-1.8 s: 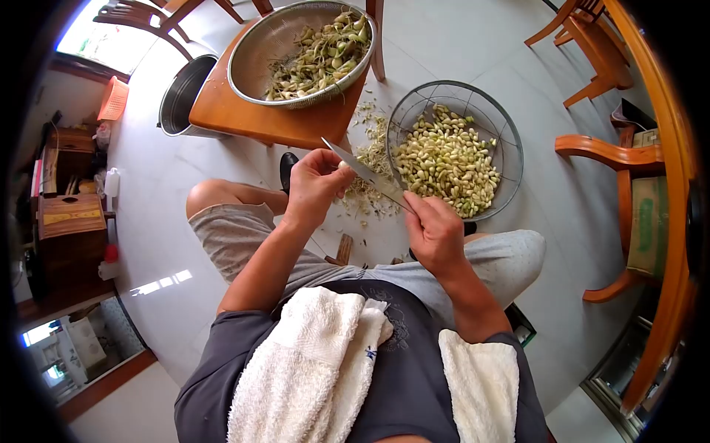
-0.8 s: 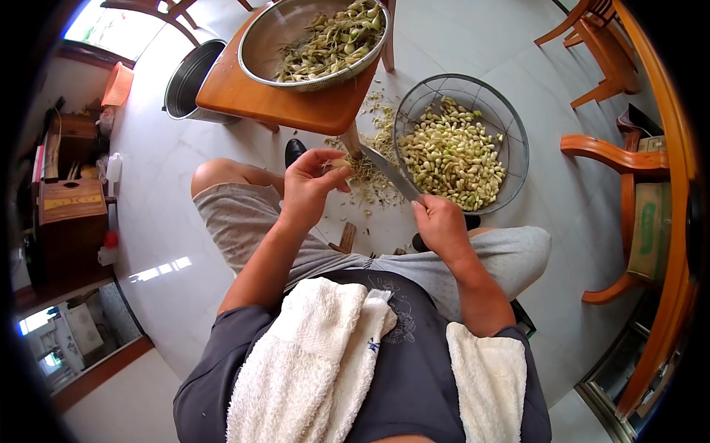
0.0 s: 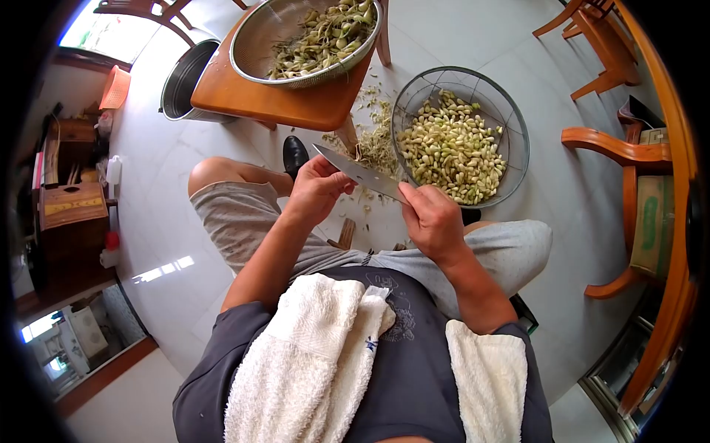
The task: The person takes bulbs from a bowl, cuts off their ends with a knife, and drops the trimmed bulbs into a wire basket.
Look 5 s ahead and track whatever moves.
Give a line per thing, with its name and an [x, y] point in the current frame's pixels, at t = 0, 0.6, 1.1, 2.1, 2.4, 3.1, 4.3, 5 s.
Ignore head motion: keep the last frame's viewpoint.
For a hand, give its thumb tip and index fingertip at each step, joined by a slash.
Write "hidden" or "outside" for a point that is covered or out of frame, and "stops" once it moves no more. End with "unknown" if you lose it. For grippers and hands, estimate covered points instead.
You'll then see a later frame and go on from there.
steel kitchen knife: [369, 178] [371, 181] [372, 181] [386, 208] [384, 206] [382, 204] [353, 178] [353, 177]
left hand: [347, 171]/[349, 163] [347, 170]/[351, 163] [348, 171]/[351, 165] [415, 133]/[415, 125] [441, 101]/[440, 97] [308, 13]/[301, 12] [339, 167]/[341, 158] [343, 176]/[342, 168]
right hand: [406, 202]/[404, 188] [408, 205]/[406, 187] [407, 203]/[405, 189] [412, 222]/[415, 224] [412, 224]/[416, 226] [405, 222]/[409, 222] [394, 201]/[387, 181] [393, 198]/[386, 179]

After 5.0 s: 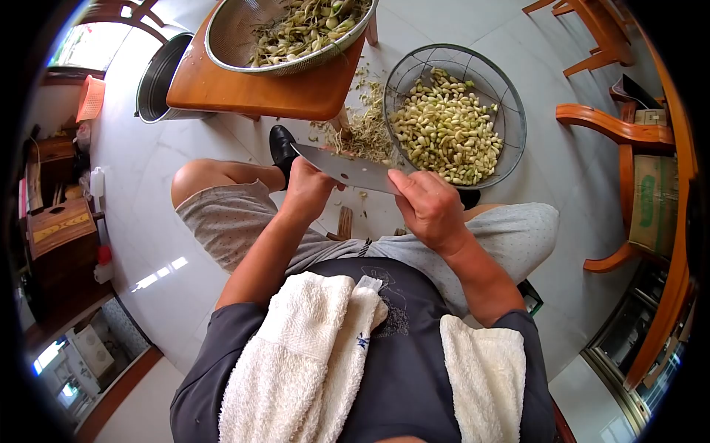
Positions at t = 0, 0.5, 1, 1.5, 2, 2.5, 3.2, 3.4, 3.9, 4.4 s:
steel kitchen knife: [357, 173] [377, 151] [384, 149] [379, 152] [364, 160] [387, 175] [380, 190] [383, 188] [390, 181] [375, 160]
small pale bulb: hidden [335, 168] [331, 154] [334, 149] [341, 151] [340, 156] hidden hidden hidden hidden
small pale bulb: hidden hidden hidden hidden hidden hidden hidden hidden outside [331, 138]
left hand: [344, 170]/[342, 162] [332, 175]/[335, 167] [327, 155]/[327, 147] [328, 151]/[329, 146] [333, 153]/[334, 153] [330, 159]/[334, 156] outside outside outside [330, 145]/[331, 139]
right hand: [403, 193]/[395, 173] [409, 180]/[407, 173] [409, 181]/[409, 172] [404, 183]/[402, 172] [399, 188]/[397, 177] [408, 197]/[415, 200] [408, 207]/[413, 210] [407, 205]/[412, 208] [411, 196]/[415, 199] [413, 188]/[409, 168]

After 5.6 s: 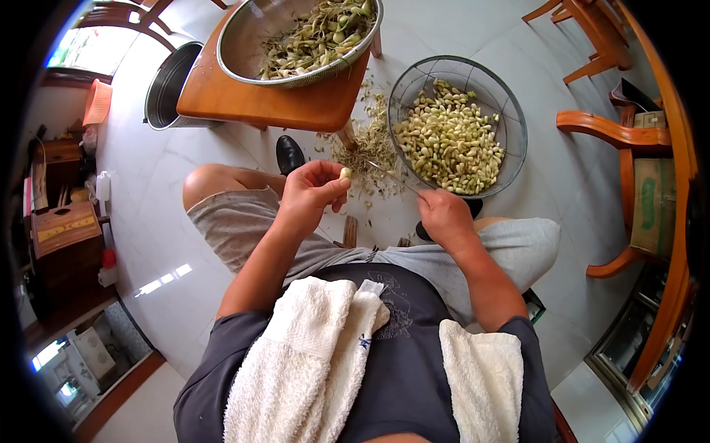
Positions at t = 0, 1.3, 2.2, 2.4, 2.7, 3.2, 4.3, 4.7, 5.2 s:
steel kitchen knife: [397, 179] [383, 169] [386, 198] [385, 203] [384, 199] [384, 203] [385, 157] [384, 160] [401, 158]
small pale bulb: [345, 173] [350, 155] hidden hidden hidden hidden hidden hidden hidden
small pale bulb: hidden hidden hidden hidden hidden [316, 5] [345, 140] [354, 149] [343, 146]
left hand: [346, 179]/[346, 171] [354, 154]/[343, 156] [375, 15]/[372, 14] [301, 8]/[301, 5] [311, 13]/[316, 6] [320, 7]/[318, 3] [351, 142]/[344, 141] [360, 150]/[355, 147] [347, 145]/[348, 133]
right hand: [420, 199]/[423, 202] [409, 197]/[407, 193] [410, 216]/[417, 218] [410, 218]/[413, 221] [410, 214]/[414, 218] [409, 217]/[413, 219] [420, 193]/[420, 179] [415, 194]/[416, 185] [421, 190]/[422, 189]

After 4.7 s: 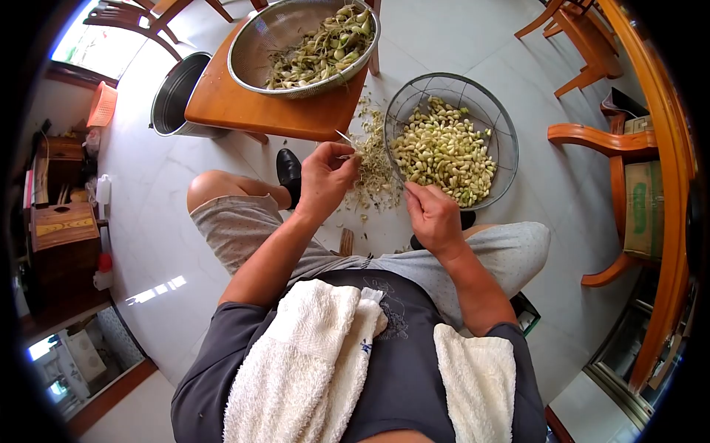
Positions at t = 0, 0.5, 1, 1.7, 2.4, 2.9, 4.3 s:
steel kitchen knife: [379, 166] [396, 165] [370, 180] [381, 182] [378, 207] [375, 210] [376, 182]
small pale bulb: [352, 156] [342, 152] [348, 162] [356, 175] hidden hidden hidden
left hand: [357, 157]/[353, 155] [346, 152]/[347, 141] [353, 171]/[353, 160] [355, 179]/[354, 178] [402, 71]/[396, 71] [310, 34]/[311, 29] [359, 175]/[365, 164]
right hand: [408, 197]/[409, 189] [414, 195]/[415, 194] [407, 204]/[405, 187] [412, 205]/[412, 199] [404, 223]/[405, 223] [399, 224]/[403, 226] [417, 208]/[414, 187]

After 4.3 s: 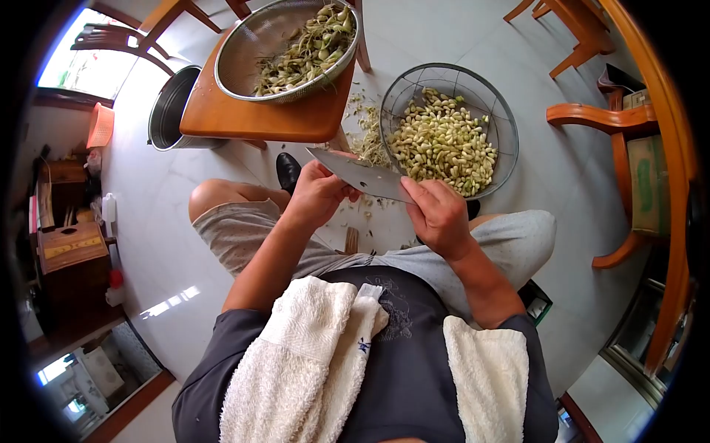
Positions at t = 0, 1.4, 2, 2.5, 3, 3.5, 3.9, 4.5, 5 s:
steel kitchen knife: [368, 178] [387, 169] [378, 168] [370, 173] [385, 185] [385, 205] [380, 200] [382, 190] [394, 166]
small pale bulb: hidden hidden hidden hidden hidden hidden hidden [284, 23] [292, 116]
left hand: [351, 173]/[356, 161] [338, 166]/[344, 155] [342, 161]/[336, 157] [346, 165]/[339, 164] [344, 171]/[337, 169] [428, 141]/[426, 110] [293, 25]/[290, 27] [284, 28]/[278, 28] [286, 124]/[289, 119]
right hand: [413, 201]/[407, 179] [413, 198]/[413, 194] [406, 199]/[405, 189] [403, 203]/[402, 192] [410, 208]/[413, 208] [401, 217]/[407, 219] [403, 215]/[409, 219] [403, 206]/[407, 209] [415, 196]/[422, 201]

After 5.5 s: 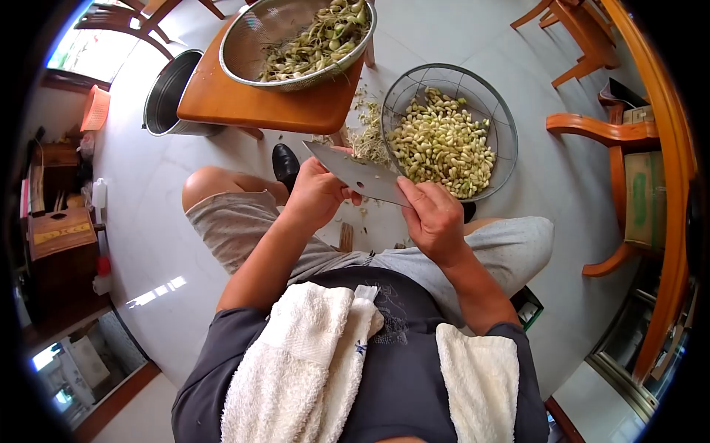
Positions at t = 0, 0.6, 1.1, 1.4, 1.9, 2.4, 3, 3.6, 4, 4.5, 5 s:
steel kitchen knife: [364, 177] [362, 181] [363, 183] [392, 161] [398, 156] [383, 164] [368, 178] [368, 179] [393, 175] [370, 173] [384, 164]
left hand: [353, 171]/[353, 155] [354, 174]/[354, 160] [352, 180]/[357, 177] [341, 167]/[350, 164] [332, 152]/[338, 146] [345, 158]/[342, 153] [353, 167]/[349, 164] [355, 166]/[351, 167] [342, 174]/[337, 167] [347, 176]/[343, 171] [347, 165]/[345, 162]
right hand: [406, 204]/[403, 179] [408, 205]/[401, 181] [401, 206]/[397, 191] [414, 192]/[415, 187] [415, 191]/[415, 185] [410, 197]/[410, 188] [404, 205]/[402, 187] [404, 207]/[400, 189] [413, 200]/[414, 195] [402, 202]/[400, 191] [409, 197]/[405, 186]

